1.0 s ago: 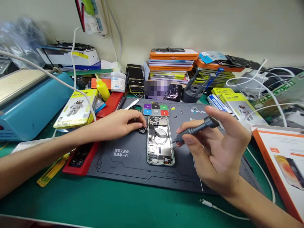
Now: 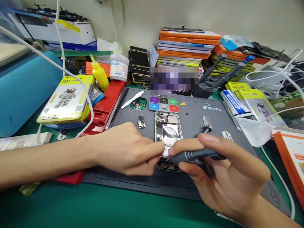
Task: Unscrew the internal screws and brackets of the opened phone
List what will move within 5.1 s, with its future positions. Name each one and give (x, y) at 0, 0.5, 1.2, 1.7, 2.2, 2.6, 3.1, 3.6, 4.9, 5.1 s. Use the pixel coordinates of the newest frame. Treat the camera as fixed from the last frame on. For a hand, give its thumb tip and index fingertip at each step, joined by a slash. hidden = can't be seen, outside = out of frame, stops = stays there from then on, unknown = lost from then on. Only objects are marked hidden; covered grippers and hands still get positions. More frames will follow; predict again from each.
dark grey precision screwdriver: (195, 155) (181, 159) hidden hidden (181, 165) (198, 158) (279, 110) (215, 121) (219, 141) (219, 141)
dark grey precision screwdriver: (203, 132) (203, 132) (203, 132) (203, 132) (203, 132) (203, 132) (203, 132) (203, 132) (219, 134) (233, 132)
left hand: (154, 152)/(151, 156) (152, 155)/(149, 158) (152, 158)/(150, 159) (153, 158)/(155, 159) (160, 161)/(158, 165) (158, 160)/(160, 162) (161, 161)/(161, 162) (160, 160)/(161, 161) (156, 147)/(159, 150) (158, 145)/(160, 149)
right hand: (180, 161)/(198, 132) (175, 166)/(180, 139) (174, 172)/(166, 158) (187, 179)/(160, 168) (179, 168)/(171, 149) (185, 164)/(208, 133) (252, 109)/(297, 67) (215, 121)/(212, 121) (226, 131)/(214, 128) (222, 131)/(214, 126)

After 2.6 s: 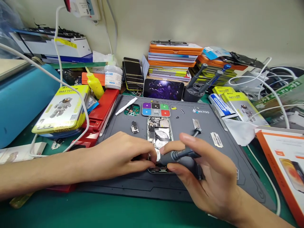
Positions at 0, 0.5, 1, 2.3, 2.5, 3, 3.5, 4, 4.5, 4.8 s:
dark grey precision screwdriver: (177, 156) (239, 112) (203, 123) (203, 141) stops
dark grey precision screwdriver: (195, 134) (195, 134) (195, 134) (196, 134) (203, 131) (185, 123) hidden hidden (153, 129) (147, 131)
left hand: (150, 162)/(152, 164) (153, 163)/(153, 165) (152, 162)/(153, 164) (147, 149)/(151, 153) (148, 148)/(151, 151) (148, 148)/(154, 152) (137, 138)/(155, 142) (144, 144)/(140, 148) stops
right hand: (173, 164)/(183, 134) (226, 111)/(253, 76) (203, 123)/(202, 123) (210, 132)/(200, 129) (206, 131)/(199, 127) (185, 127)/(191, 102) (188, 136)/(197, 107) (168, 138)/(173, 109) (165, 141)/(167, 115) (159, 143)/(158, 118)

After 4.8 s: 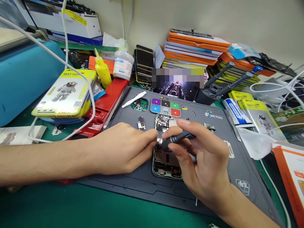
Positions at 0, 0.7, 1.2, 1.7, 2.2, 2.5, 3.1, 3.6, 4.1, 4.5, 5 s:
dark grey precision screwdriver: (175, 139) (172, 139) (165, 145) (168, 143) (179, 138) (183, 137) (176, 140) (171, 141) (173, 139) (183, 131) (181, 135)
left hand: (150, 143)/(147, 148) (151, 144)/(147, 147) (152, 147)/(148, 148) (151, 147)/(150, 144) (151, 147)/(152, 145) (153, 143)/(155, 142) (152, 140)/(150, 142) (152, 141)/(150, 141) (151, 143)/(155, 141) (154, 146)/(151, 145) (154, 143)/(151, 144)
right hand: (169, 146)/(178, 119) (170, 147)/(177, 122) (173, 156)/(166, 134) (180, 154)/(180, 126) (176, 150)/(196, 121) (181, 149)/(206, 117) (174, 152)/(189, 126) (172, 152)/(179, 124) (176, 153)/(185, 119) (182, 142)/(200, 108) (180, 148)/(191, 115)

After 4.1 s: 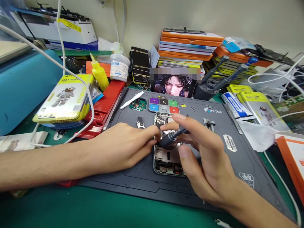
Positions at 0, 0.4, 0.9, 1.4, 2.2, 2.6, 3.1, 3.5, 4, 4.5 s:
dark grey precision screwdriver: (173, 136) (182, 128) (180, 131) (176, 136) (188, 131) (191, 134) (182, 134) (183, 134) (183, 134) (187, 133)
left hand: (152, 141)/(156, 139) (154, 145)/(152, 143) (155, 141)/(152, 142) (154, 138)/(152, 138) (157, 144)/(156, 145) (156, 146)/(156, 147) (155, 145)/(155, 146) (156, 147)/(159, 146) (156, 147)/(157, 147) (157, 149)/(156, 148)
right hand: (176, 149)/(180, 113) (181, 138)/(195, 102) (180, 144)/(187, 109) (182, 149)/(179, 115) (188, 138)/(201, 104) (193, 142)/(209, 108) (182, 145)/(189, 111) (181, 145)/(188, 111) (182, 144)/(187, 109) (189, 140)/(200, 106)

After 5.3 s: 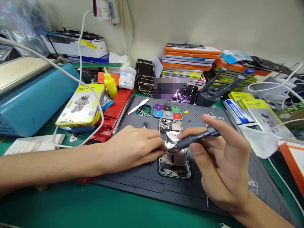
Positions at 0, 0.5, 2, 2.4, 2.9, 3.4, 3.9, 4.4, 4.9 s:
dark grey precision screwdriver: (194, 138) (196, 139) (197, 139) (197, 141) (198, 149) (197, 151) (196, 151) (189, 147) (178, 153)
left hand: (164, 152)/(160, 149) (135, 125)/(132, 129) (133, 120)/(134, 126) (132, 119)/(134, 125) (135, 119)/(136, 124) (146, 117)/(145, 120) (160, 155)/(163, 158) (158, 155)/(157, 156) (156, 154)/(155, 157)
right hand: (194, 147)/(208, 116) (193, 149)/(212, 117) (190, 148)/(229, 111) (193, 149)/(229, 111) (191, 157)/(233, 126) (189, 160)/(236, 134) (185, 161)/(231, 139) (183, 158)/(210, 121) (175, 162)/(189, 130)

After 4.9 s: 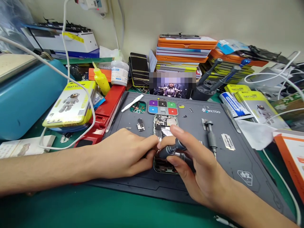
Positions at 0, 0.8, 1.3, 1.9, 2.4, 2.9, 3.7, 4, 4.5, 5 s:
dark grey precision screwdriver: (171, 149) (168, 150) (167, 153) (171, 147) (165, 154) (166, 152) (186, 141) (176, 147) (176, 147) (169, 158)
left hand: (151, 151)/(150, 154) (150, 151)/(148, 154) (149, 150)/(147, 156) (149, 150)/(150, 153) (152, 151)/(149, 153) (151, 151)/(149, 153) (153, 154)/(153, 155) (151, 153)/(150, 158) (154, 153)/(152, 157) (156, 155)/(154, 156)
right hand: (169, 158)/(179, 125) (172, 158)/(167, 132) (172, 160)/(162, 137) (172, 156)/(175, 127) (172, 160)/(160, 139) (178, 164)/(161, 137) (185, 151)/(196, 118) (177, 157)/(182, 128) (176, 158)/(179, 129) (177, 164)/(158, 150)

